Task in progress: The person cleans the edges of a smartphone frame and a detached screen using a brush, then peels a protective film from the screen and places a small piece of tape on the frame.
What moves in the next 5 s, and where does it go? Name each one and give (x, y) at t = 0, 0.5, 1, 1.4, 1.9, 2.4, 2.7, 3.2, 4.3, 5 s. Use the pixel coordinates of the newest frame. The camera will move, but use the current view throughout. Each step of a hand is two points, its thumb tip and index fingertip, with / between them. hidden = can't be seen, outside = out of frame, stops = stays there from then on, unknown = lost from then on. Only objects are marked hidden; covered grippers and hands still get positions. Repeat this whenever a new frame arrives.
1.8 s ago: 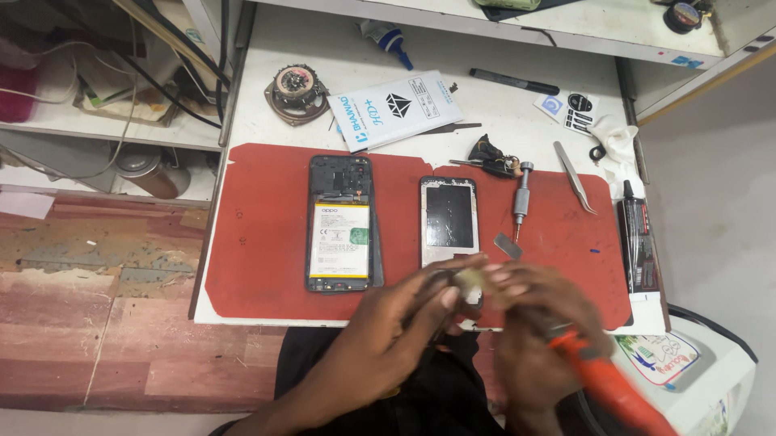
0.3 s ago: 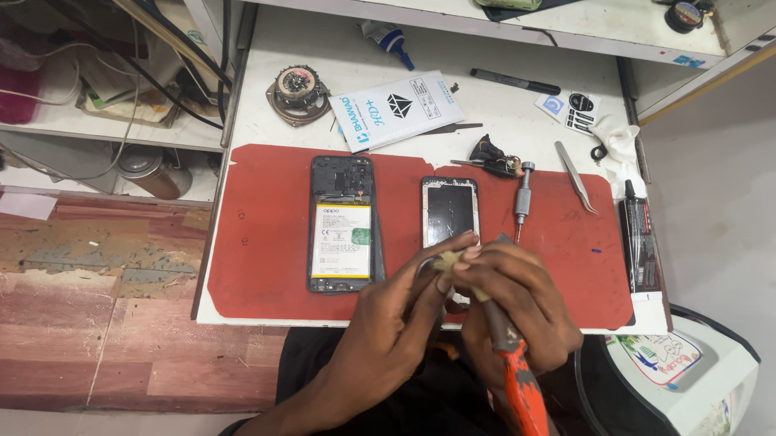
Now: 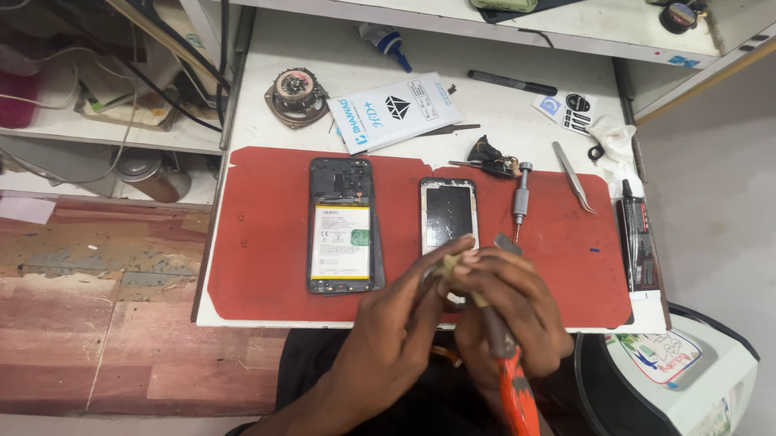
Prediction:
orange-handled paint brush: (509, 366) (475, 373) (499, 330) (589, 329) (544, 342) (523, 346) (523, 356) (504, 354) (567, 299) (514, 324)
cracked black phone screen: (429, 303) (428, 291) (422, 294) (414, 322) (423, 308) (417, 304) (424, 302) (424, 299) (402, 289) (409, 291)
left hand: (442, 290)/(462, 244) (431, 287)/(458, 227) (434, 280)/(450, 231) (428, 262)/(437, 245) (432, 279)/(428, 253) (429, 283)/(433, 257) (436, 287)/(442, 254) (423, 281)/(424, 254) (407, 252)/(417, 231) (418, 261)/(420, 245)
right hand: (470, 271)/(468, 267) (447, 278)/(445, 267) (455, 253)/(460, 247) (503, 255)/(525, 240) (455, 263)/(462, 244) (451, 261)/(448, 249) (446, 268)/(446, 251) (439, 264)/(440, 250) (483, 234)/(491, 219) (450, 241)/(452, 234)

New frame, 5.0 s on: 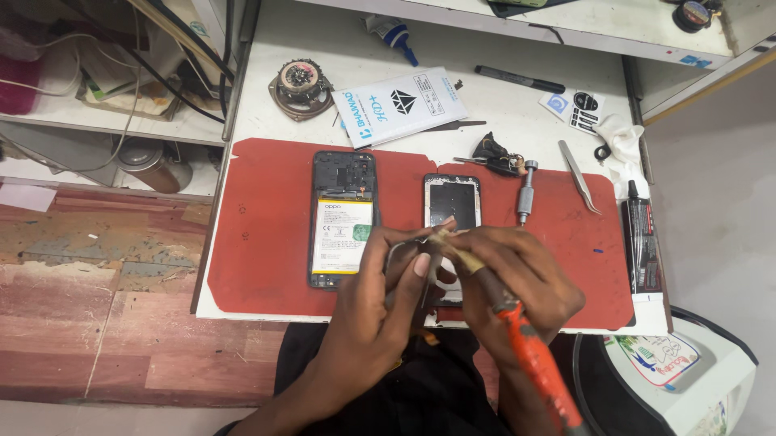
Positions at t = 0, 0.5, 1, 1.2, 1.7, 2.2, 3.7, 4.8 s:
orange-handled paint brush: (518, 326) (465, 366) (485, 365) (522, 337) (532, 334) (510, 360) (522, 337) (520, 338)
left hand: (422, 261)/(423, 244) (420, 272)/(425, 243) (422, 278)/(428, 251) (425, 274)/(427, 253) (433, 277)/(430, 258) stops
right hand: (454, 240)/(456, 234) (428, 275)/(441, 250) (428, 274)/(443, 256) (443, 257)/(449, 250) (454, 252)/(455, 248) (442, 268)/(443, 260) (453, 250)/(452, 247) (455, 256)/(451, 251)

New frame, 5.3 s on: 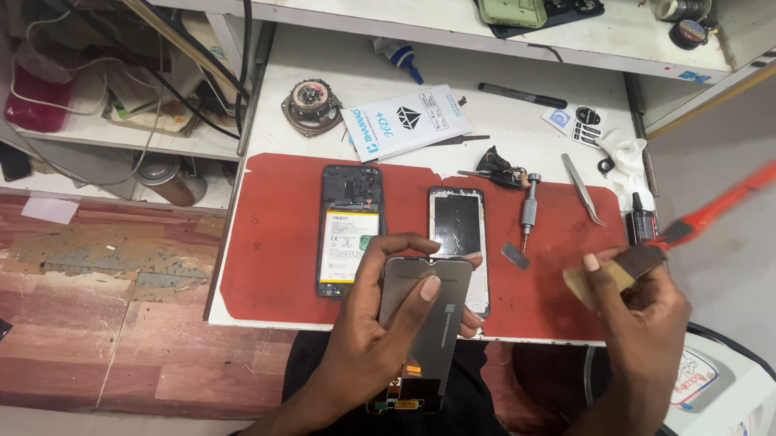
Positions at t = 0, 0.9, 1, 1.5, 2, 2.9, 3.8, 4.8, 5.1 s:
orange-handled paint brush: (679, 231) (567, 236) stops
cracked black phone screen: (420, 332) (478, 349) (482, 388) (503, 289) (499, 291) (501, 291) stops
left hand: (430, 285)/(432, 251) (467, 360)/(468, 331) (477, 378)/(471, 366) (421, 287)/(441, 267) (425, 292)/(435, 278) (425, 290)/(435, 277) (427, 284)/(431, 274) stops
right hand: (587, 255)/(597, 256) (556, 433)/(479, 289) (484, 428)/(465, 289) (477, 304)/(530, 231) (484, 310)/(530, 237) (500, 305)/(526, 237) (509, 296)/(523, 245) (512, 287)/(525, 243) (511, 283)/(527, 243)

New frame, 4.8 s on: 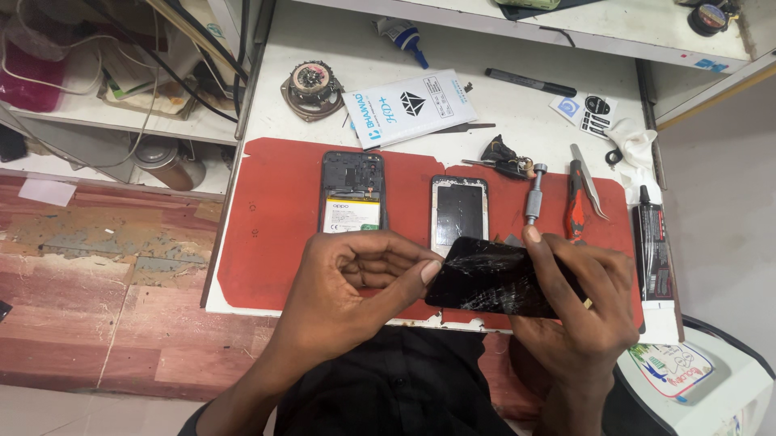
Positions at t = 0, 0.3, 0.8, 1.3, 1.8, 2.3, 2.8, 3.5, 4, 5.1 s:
cracked black phone screen: (507, 280) (509, 279) (509, 278) (509, 279) (513, 283) (520, 312) (524, 304) (510, 279) stops
left hand: (430, 272)/(435, 261) (431, 273)/(436, 263) (429, 271)/(434, 261) (428, 271)/(435, 258) (436, 286)/(442, 268) (446, 327)/(457, 306) (450, 320)/(463, 298) (440, 287)/(446, 273) stops
right hand: (515, 277)/(531, 233) (513, 273)/(533, 232) (516, 270)/(530, 231) (521, 269)/(532, 233) (536, 259)/(545, 242) (505, 268)/(567, 275) (501, 265)/(569, 263) (510, 255)/(546, 240) (491, 262)/(542, 236) (490, 267)/(533, 229)

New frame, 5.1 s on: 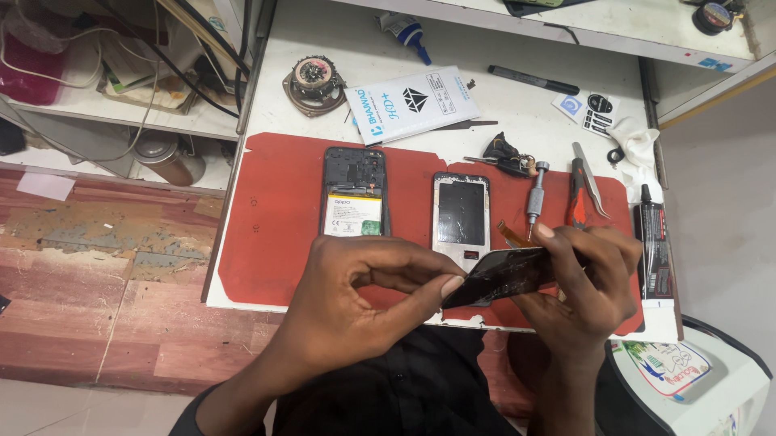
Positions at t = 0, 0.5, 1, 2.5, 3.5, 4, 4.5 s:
cracked black phone screen: (514, 274) (511, 266) (511, 261) (517, 259) (453, 275) (446, 286) (375, 246)
left hand: (450, 284)/(454, 271) (448, 273)/(454, 258) (444, 264)/(451, 251) (444, 268)/(459, 246) (453, 265)/(465, 243) (470, 284)/(487, 204) (428, 245)/(474, 215)
right hand: (495, 265)/(539, 227) (500, 262)/(535, 221) (504, 258)/(531, 216) (505, 274)/(545, 209) (515, 285)/(495, 298) (511, 290)/(494, 277) (482, 276)/(472, 273)

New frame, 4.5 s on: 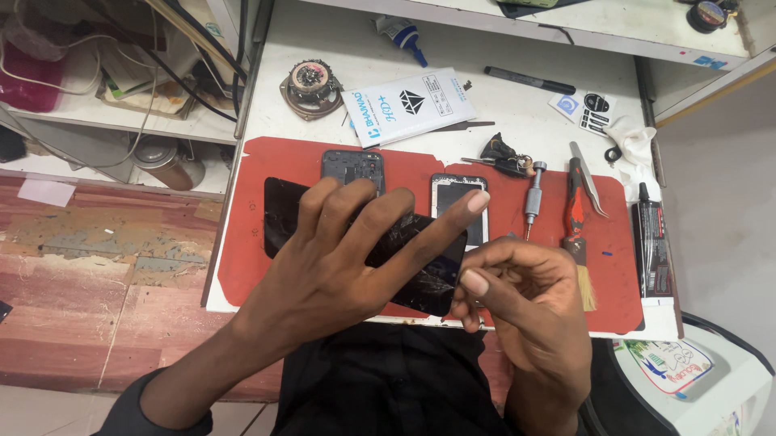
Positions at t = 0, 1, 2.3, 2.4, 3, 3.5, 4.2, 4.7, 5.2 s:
left hand: (419, 244)/(463, 213) (418, 244)/(455, 207) (428, 248)/(461, 216) (424, 247)/(460, 215) (421, 243)/(456, 214) (417, 234)/(453, 206) (428, 243)/(452, 207) (432, 247)/(447, 209) (432, 249)/(441, 207)
right hand: (475, 274)/(464, 271) (458, 262)/(450, 256) (466, 267)/(454, 259) (466, 268)/(454, 260) (465, 265)/(455, 258) (456, 254)/(448, 248) (457, 254)/(449, 246) (458, 258)/(443, 259) (451, 271)/(438, 265)

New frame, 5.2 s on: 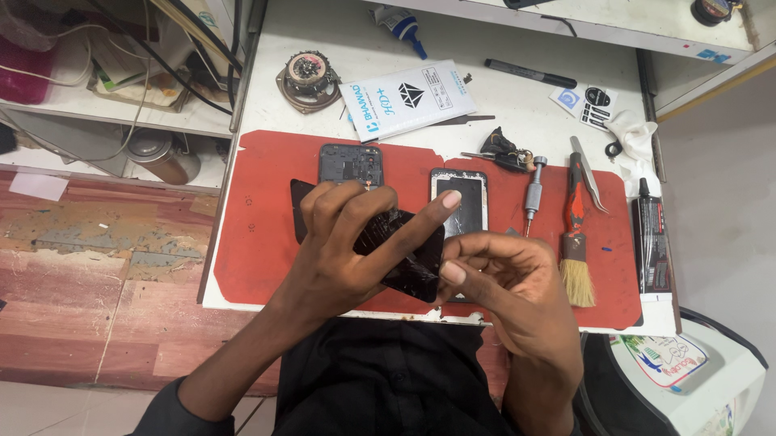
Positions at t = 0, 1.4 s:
left hand: (435, 246)/(445, 204) (414, 236)/(443, 216)

